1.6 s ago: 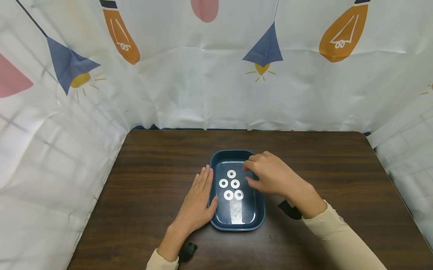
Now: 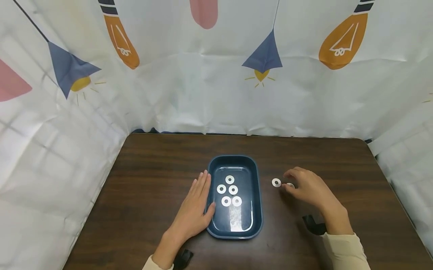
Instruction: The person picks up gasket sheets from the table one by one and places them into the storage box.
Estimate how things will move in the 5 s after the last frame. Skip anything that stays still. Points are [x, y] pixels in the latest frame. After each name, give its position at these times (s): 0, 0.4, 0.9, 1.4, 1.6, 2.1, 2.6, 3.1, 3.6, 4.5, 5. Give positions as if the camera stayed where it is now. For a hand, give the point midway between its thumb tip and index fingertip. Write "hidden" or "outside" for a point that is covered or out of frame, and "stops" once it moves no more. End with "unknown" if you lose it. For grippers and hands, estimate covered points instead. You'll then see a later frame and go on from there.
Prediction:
right hand: [280, 184] [281, 189] [284, 190] [285, 191] [284, 191] [284, 191] [285, 192] [284, 192] [284, 192] [285, 191] [279, 189]

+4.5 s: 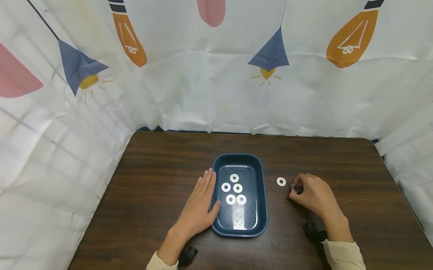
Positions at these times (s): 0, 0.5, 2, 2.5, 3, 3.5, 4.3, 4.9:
small silver ring gasket: [294, 187] [289, 186] [267, 182] [258, 181] [247, 181] [237, 175] [227, 172] [225, 170]
right hand: [290, 191] [284, 188] [261, 183] [252, 184] [240, 184] [230, 179] [221, 174] [218, 172]

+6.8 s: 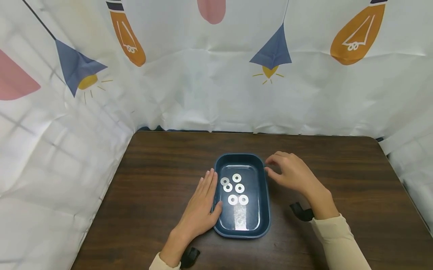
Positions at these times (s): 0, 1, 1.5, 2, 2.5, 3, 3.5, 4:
right hand: [261, 169] [275, 179] [277, 180] [278, 183] [279, 184] stops

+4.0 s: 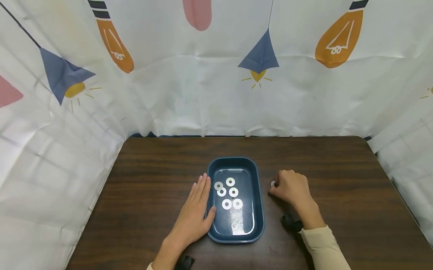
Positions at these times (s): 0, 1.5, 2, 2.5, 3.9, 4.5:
small silver ring gasket: [275, 184] [273, 184] [270, 184] [262, 184] [232, 187] [225, 190]
right hand: [273, 189] [269, 186] [267, 185] [259, 186] [226, 192] [218, 193]

